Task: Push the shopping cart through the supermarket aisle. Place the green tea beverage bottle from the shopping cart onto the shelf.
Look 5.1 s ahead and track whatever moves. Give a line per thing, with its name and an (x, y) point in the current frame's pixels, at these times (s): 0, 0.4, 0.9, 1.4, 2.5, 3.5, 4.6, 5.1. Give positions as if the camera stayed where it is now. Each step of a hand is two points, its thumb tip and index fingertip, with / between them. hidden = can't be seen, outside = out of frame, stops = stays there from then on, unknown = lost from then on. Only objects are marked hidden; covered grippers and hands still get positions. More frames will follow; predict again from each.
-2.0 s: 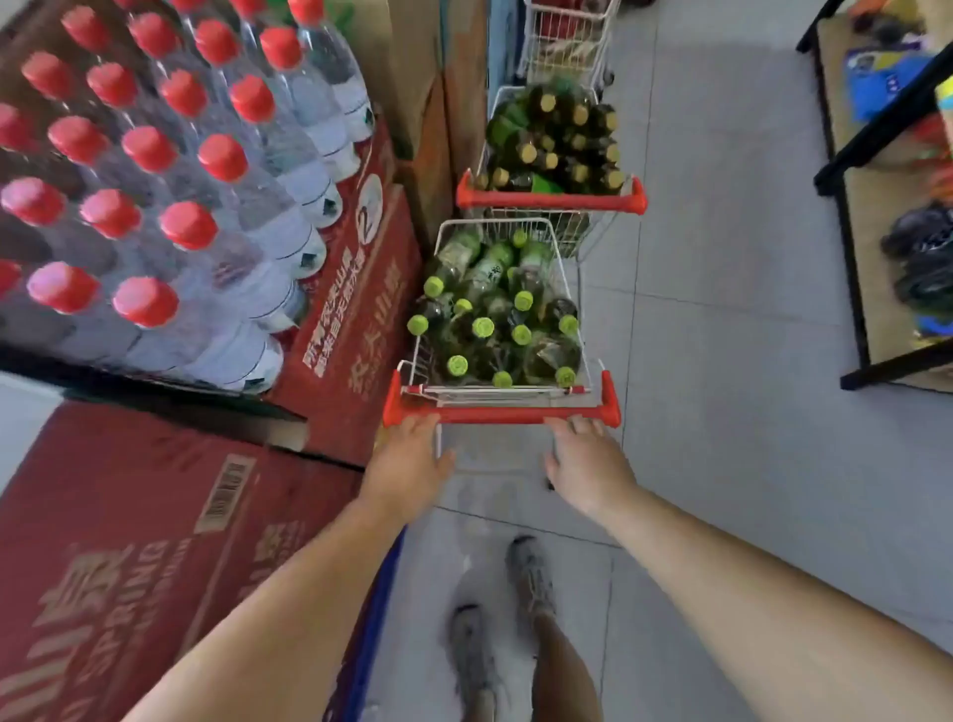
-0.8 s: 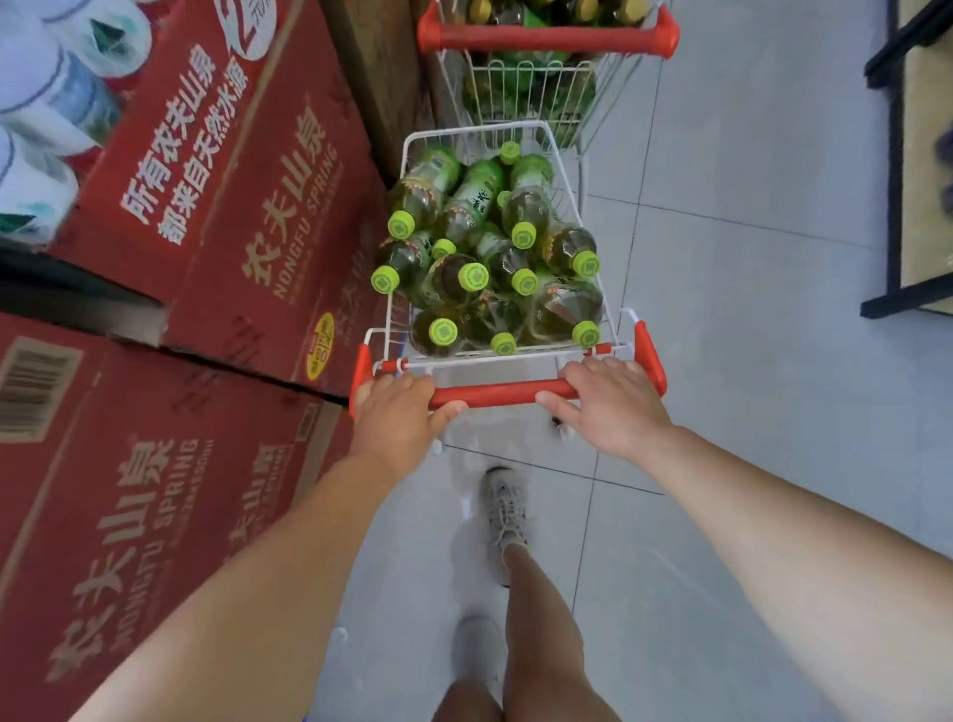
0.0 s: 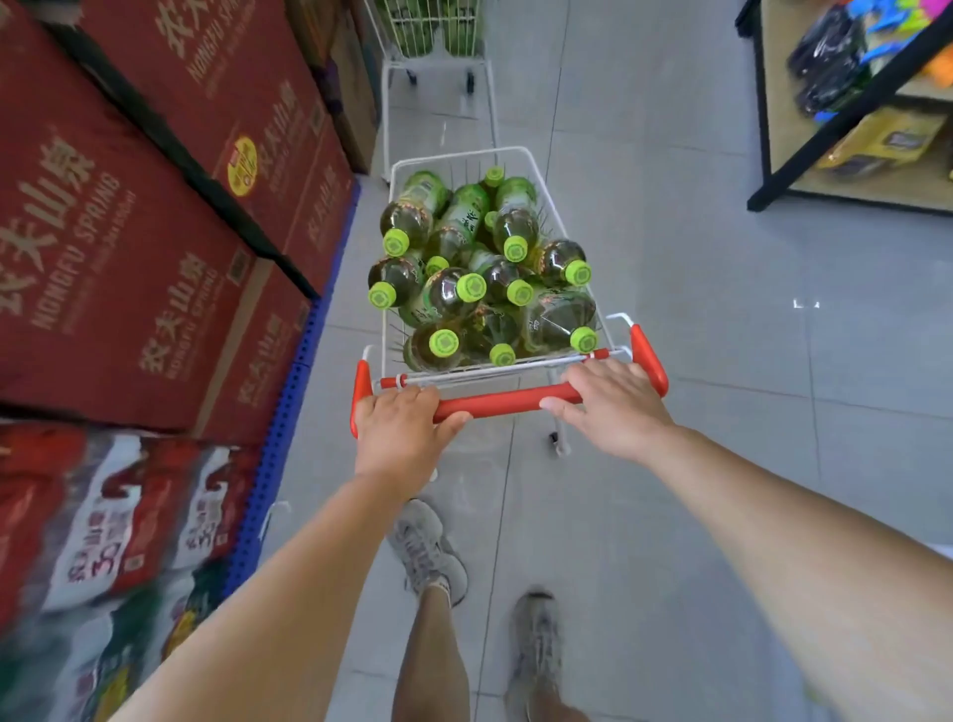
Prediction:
small shopping cart with red handle: (491, 290) (570, 499) outside outside outside outside outside outside
left hand: (462, 407)/(434, 419) (538, 668)/(500, 649) outside outside unknown
right hand: (543, 397)/(560, 389) (632, 662)/(648, 632) outside outside unknown

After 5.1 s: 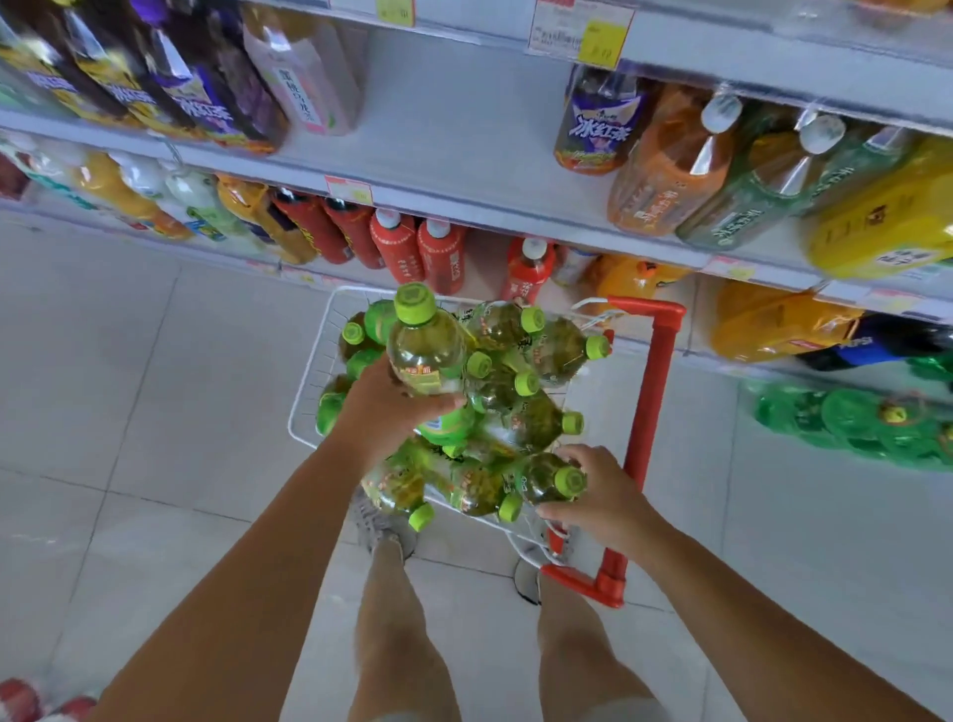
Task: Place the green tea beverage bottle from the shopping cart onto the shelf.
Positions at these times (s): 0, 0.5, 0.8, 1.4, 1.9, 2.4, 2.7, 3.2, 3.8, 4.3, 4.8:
green tea bottle: (539, 478) (550, 439) (578, 284) outside outside outside outside outside outside stops
green tea bottle: (432, 369) (412, 321) (420, 218) outside outside outside outside outside outside outside outside
left hand: (460, 407)/(446, 364) (427, 371)/(432, 318) (442, 273)/(442, 210) outside outside outside outside outside outside outside outside
right hand: (537, 511)/(551, 452) (521, 444)/(578, 390) (560, 295)/(646, 238) outside outside outside outside outside outside outside outside

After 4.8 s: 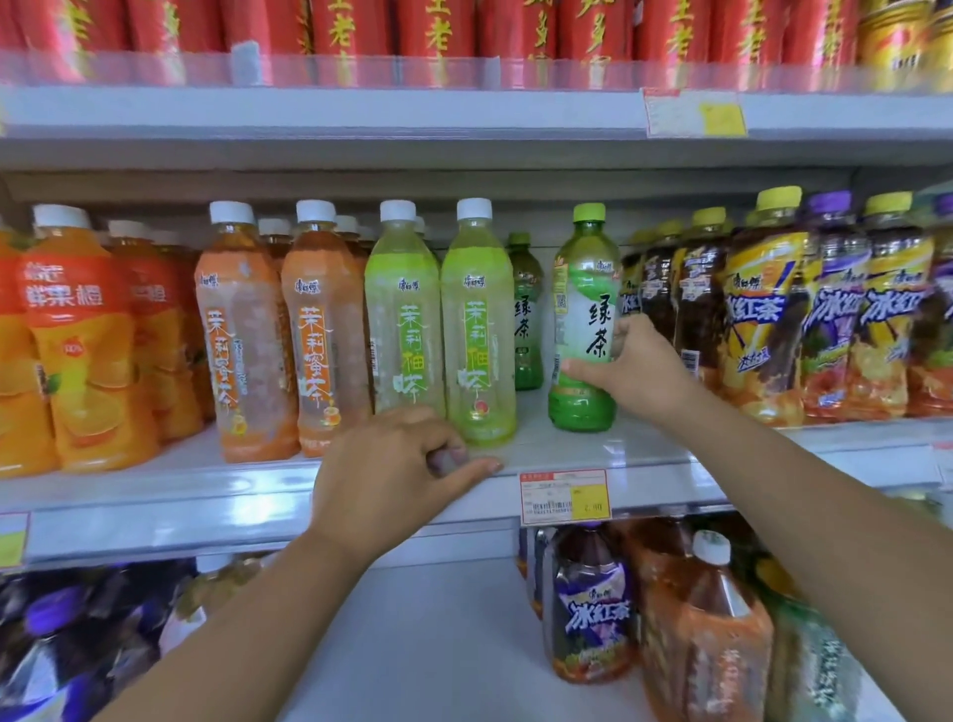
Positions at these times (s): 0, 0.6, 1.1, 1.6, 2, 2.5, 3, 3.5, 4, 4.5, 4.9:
green tea bottle: (585, 320) (573, 315) (569, 311) stops
green tea bottle: outside outside outside outside outside outside outside outside (725, 415) (577, 308) (540, 323)
green tea bottle: hidden hidden hidden hidden outside outside outside outside (444, 448) (407, 403) (410, 412)
left hand: (496, 449)/(456, 460) (491, 451)/(450, 461) (491, 455)/(450, 462) (487, 455)/(462, 423) outside outside outside outside (522, 433)/(484, 386) (442, 352)/(450, 340) (451, 365)/(457, 362)
right hand: (558, 367)/(598, 335) (559, 356)/(583, 328) (551, 346)/(581, 318) (606, 368)/(600, 333) outside outside outside outside (644, 352)/(693, 293) (549, 291)/(569, 254) (518, 348)/(558, 317)

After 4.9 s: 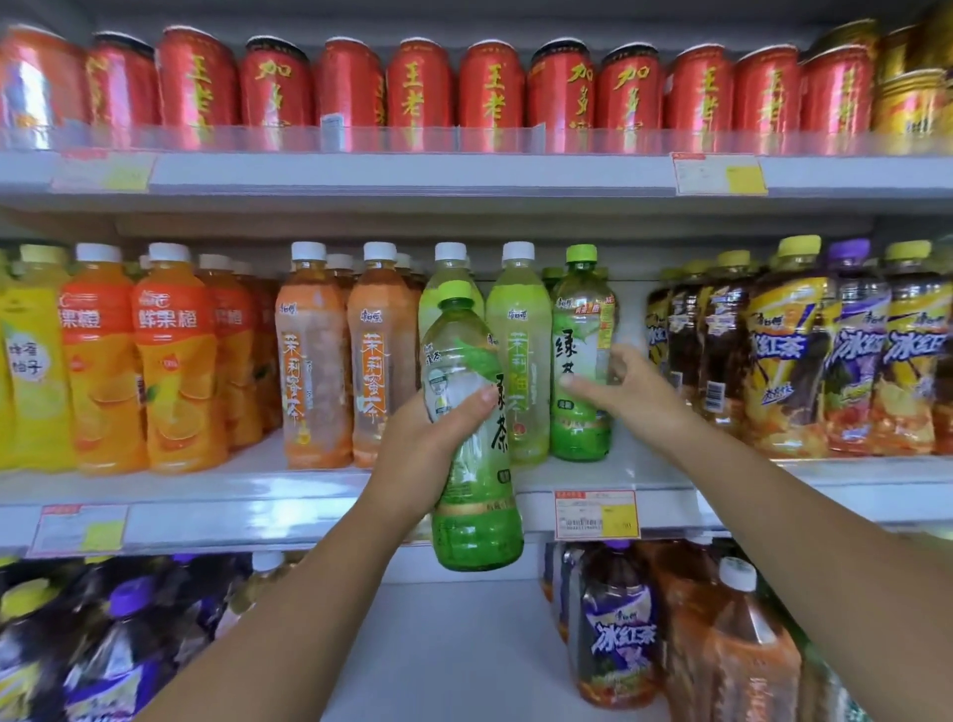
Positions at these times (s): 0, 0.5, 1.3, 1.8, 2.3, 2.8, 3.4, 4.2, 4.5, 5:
green tea bottle: (581, 356) (568, 350) stops
green tea bottle: (469, 429) (475, 434) (476, 438) (555, 406) (634, 321) (625, 350) (614, 346) (624, 342) stops
left hand: (500, 389)/(503, 387) (498, 400)/(503, 393) (495, 397)/(503, 395) (576, 363)/(570, 383) (546, 468)/(515, 464) (541, 462)/(513, 470) (538, 464)/(504, 473) (538, 598)/(538, 555) outside outside
right hand: (554, 375)/(590, 348) (564, 382)/(587, 376) (570, 364)/(594, 348) (559, 452)/(542, 402) (623, 379)/(646, 327) (607, 381)/(640, 355) (599, 389)/(623, 360) (662, 646)/(641, 606) outside outside

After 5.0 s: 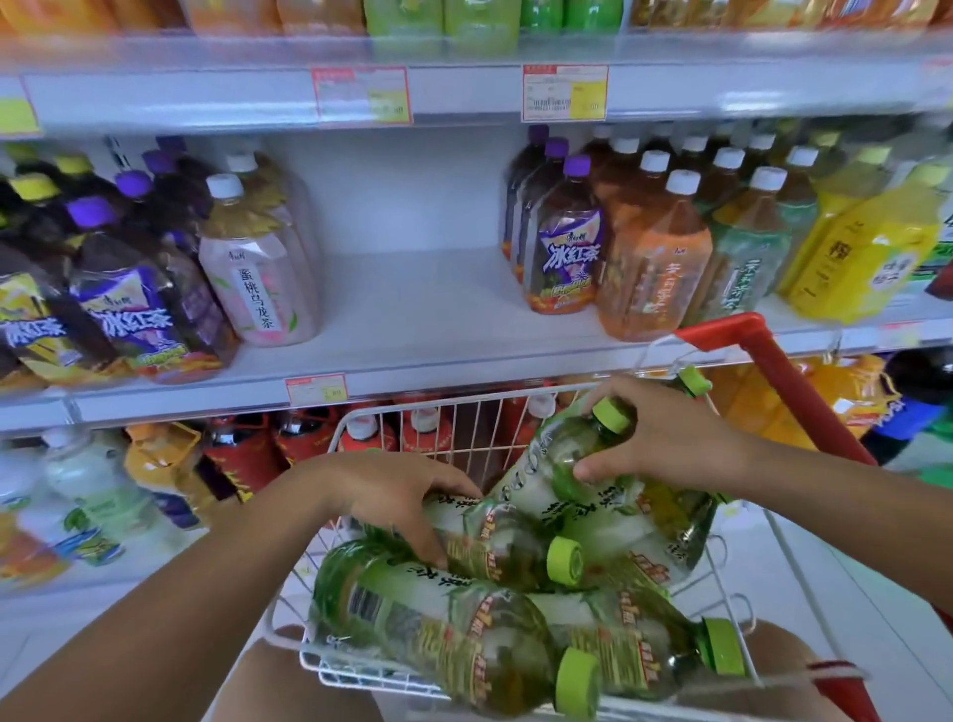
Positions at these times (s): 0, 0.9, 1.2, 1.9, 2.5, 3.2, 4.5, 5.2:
green tea bottle: (558, 462) (627, 207) outside outside outside stops
green tea bottle: (476, 539) (454, 221) outside outside outside outside outside outside
left hand: (450, 564)/(489, 499) (481, 275)/(480, 236) outside outside outside outside (476, 43)/(444, 41) (468, 127)/(458, 89)
right hand: (568, 469)/(584, 408) (619, 210)/(666, 116) outside outside outside (482, 90)/outside outside (597, 78)/(589, 40)

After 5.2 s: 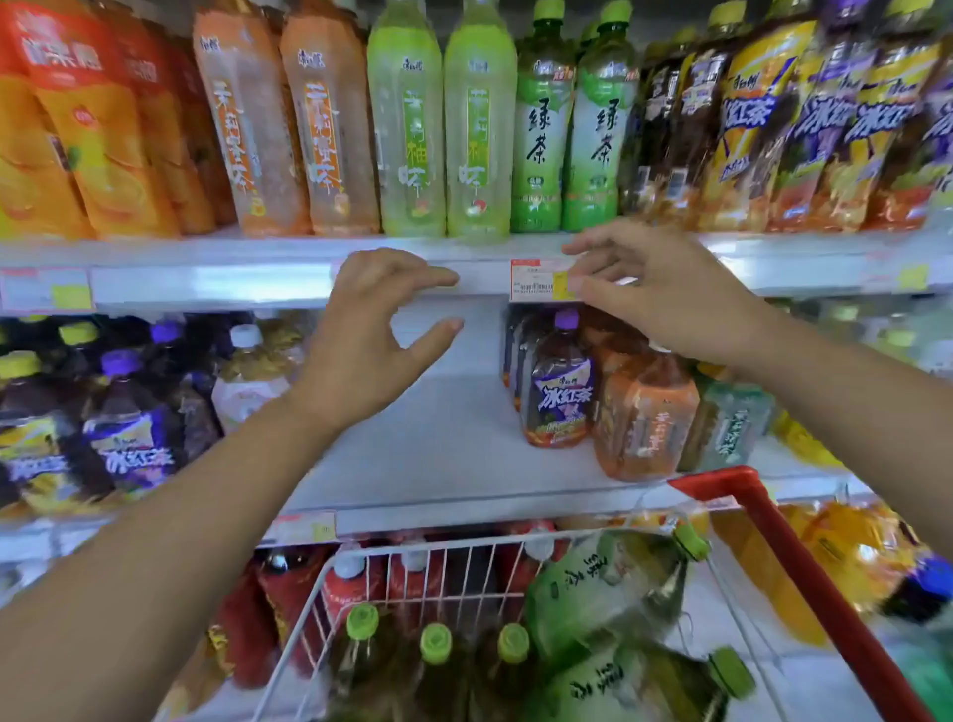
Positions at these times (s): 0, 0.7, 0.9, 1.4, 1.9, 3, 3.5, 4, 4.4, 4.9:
green tea bottle: hidden outside outside outside (478, 667) (600, 36) (561, 107) stops
green tea bottle: hidden outside outside (423, 661) (427, 606) (422, 226) (426, 240) (427, 235) (467, 203) (675, 75)
left hand: (458, 317)/(452, 283) outside outside (436, 708)/(449, 630) (468, 639)/(455, 578) (458, 195)/(449, 182) (469, 203)/(442, 181) (468, 202)/(455, 191) (528, 194)/(491, 169) (479, 220)/(461, 225)
right hand: (569, 284)/(563, 252) outside outside outside/(537, 653) (472, 630)/(487, 546) (556, 67)/(612, 3) (522, 129)/(602, 66) (550, 166)/(596, 115) (440, 291)/(461, 210) (619, 156)/(656, 86)

